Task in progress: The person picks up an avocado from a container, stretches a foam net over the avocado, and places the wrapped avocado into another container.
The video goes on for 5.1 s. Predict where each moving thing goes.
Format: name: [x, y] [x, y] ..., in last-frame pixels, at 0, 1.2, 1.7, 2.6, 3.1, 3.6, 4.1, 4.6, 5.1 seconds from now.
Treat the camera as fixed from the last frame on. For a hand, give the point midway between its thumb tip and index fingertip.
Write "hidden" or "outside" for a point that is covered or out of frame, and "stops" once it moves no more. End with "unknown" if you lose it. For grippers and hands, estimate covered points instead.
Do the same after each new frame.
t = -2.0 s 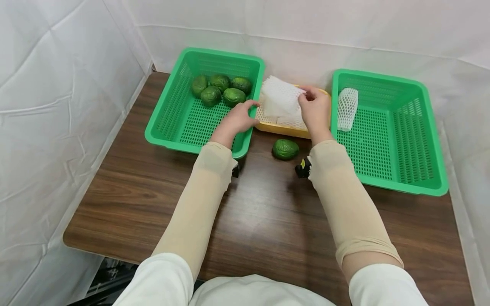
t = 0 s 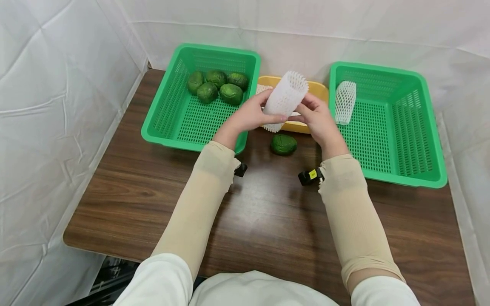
green avocado: [283, 144] [278, 143] [284, 119] [313, 79] [309, 84] [295, 98] [295, 106] [294, 107] [291, 104]
white foam net sleeve: [285, 99] [266, 89] [267, 90] [279, 104] [284, 102] [287, 105] [287, 110] [289, 111] [287, 107]
left hand: [285, 105] [268, 98] [269, 98] [281, 114] [285, 110] [290, 112] [290, 112] [295, 114] [292, 107]
right hand: [290, 99] [276, 143] [280, 121] [326, 74] [322, 80] [310, 88] [307, 95] stops

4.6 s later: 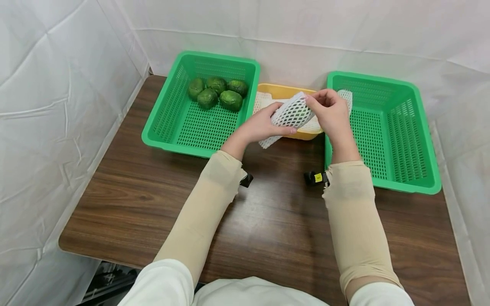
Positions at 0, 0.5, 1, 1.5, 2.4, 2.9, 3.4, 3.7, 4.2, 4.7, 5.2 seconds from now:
green avocado: [293, 113] [290, 110] [285, 112] [284, 113] [282, 110] [288, 106] [295, 104] [322, 93] [375, 93] [369, 103] [365, 110]
white foam net sleeve: [288, 116] [286, 112] [282, 114] [281, 116] [280, 115] [288, 109] [295, 108] [323, 96] [375, 96] [369, 106] [364, 114]
left hand: [293, 119] [291, 112] [292, 114] [293, 114] [292, 108] [284, 98] [285, 96] [277, 100] [260, 122] [258, 126] [258, 125]
right hand: [307, 101] [305, 99] [296, 106] [294, 112] [301, 96] [289, 108] [297, 105] [322, 95] [375, 95] unknown

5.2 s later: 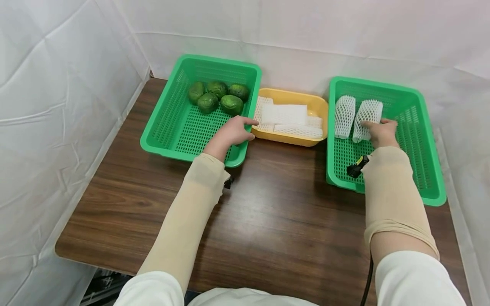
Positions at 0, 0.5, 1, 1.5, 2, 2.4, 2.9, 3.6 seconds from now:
right hand: [370, 121] [364, 123] [367, 122] [371, 124] [365, 127] [368, 125] [379, 89] unknown

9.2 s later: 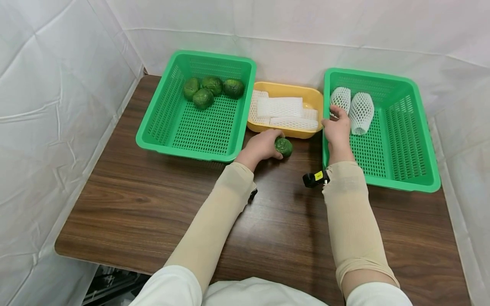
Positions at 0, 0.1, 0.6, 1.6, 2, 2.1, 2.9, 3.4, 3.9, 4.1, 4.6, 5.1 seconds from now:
white foam net sleeve: [294, 122] [294, 122] [294, 122] [294, 122] [294, 122] [294, 122] [295, 123] [300, 120] [295, 117] [293, 104] [292, 107] [292, 110]
left hand: [285, 148] [284, 148] [285, 149] [261, 114] [255, 117] [255, 117] [255, 116] [270, 107] [282, 105] [280, 98] [265, 95] [280, 99]

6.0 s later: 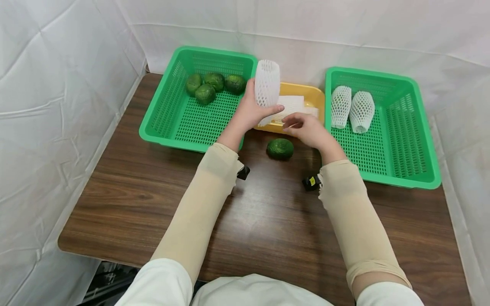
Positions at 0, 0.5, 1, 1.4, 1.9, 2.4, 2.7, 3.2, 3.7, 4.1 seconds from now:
green avocado: [279, 149] [276, 148] [273, 147] [286, 120] [321, 72] [314, 77] [310, 85] [296, 95] [291, 93] [290, 95]
white foam net sleeve: [267, 89] [269, 89] [269, 90] [271, 92] [286, 105] [287, 104] [288, 106] [282, 111] stops
left hand: [273, 93] [273, 94] [274, 94] [277, 97] [289, 112] [289, 111] [290, 112] [293, 110] [294, 104] [292, 102]
right hand: [284, 127] [276, 147] [274, 148] [284, 120] [328, 67] [323, 75] [318, 79] [306, 85] [302, 85] [301, 84]

